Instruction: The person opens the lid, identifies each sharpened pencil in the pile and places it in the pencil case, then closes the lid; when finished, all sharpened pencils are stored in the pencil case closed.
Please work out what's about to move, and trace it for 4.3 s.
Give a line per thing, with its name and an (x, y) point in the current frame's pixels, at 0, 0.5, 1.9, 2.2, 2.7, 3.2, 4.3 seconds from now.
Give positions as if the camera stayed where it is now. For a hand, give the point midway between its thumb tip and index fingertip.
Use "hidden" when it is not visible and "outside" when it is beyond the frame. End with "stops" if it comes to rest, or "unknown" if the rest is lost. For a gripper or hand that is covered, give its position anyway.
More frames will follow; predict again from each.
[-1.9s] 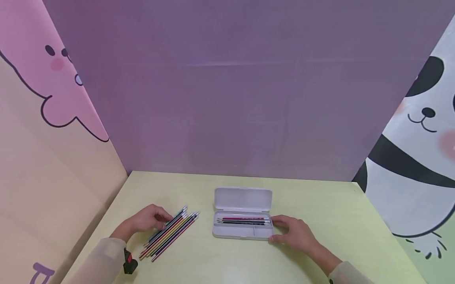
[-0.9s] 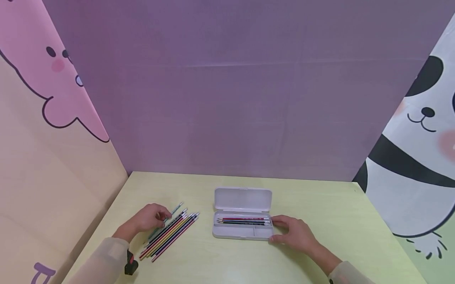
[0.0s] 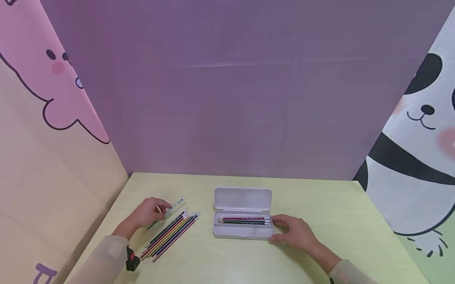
teal patterned pencil: (166, 214) (205, 202) (245, 222) stops
left hand: (180, 209) (215, 200) (251, 217) (250, 217) (223, 209) (187, 212) (183, 219)

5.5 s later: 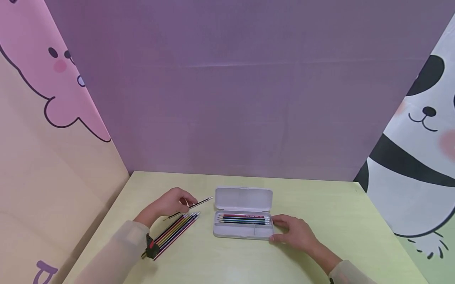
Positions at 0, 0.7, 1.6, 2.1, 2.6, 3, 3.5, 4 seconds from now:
dark striped pencil: (188, 208) (242, 214) (245, 220) stops
left hand: (203, 204) (249, 211) (252, 218) (245, 217) (204, 214) (184, 217) (182, 222) (182, 222)

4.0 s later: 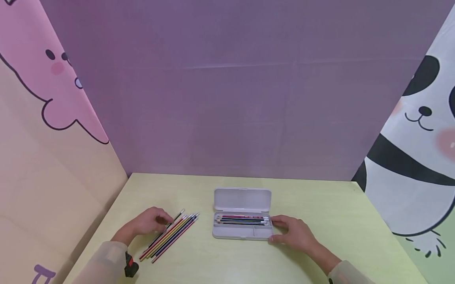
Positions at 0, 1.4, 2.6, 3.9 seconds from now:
black pencil: (166, 228) (179, 210) (243, 220) (242, 219)
left hand: (181, 223) (195, 205) (251, 217) (222, 197)

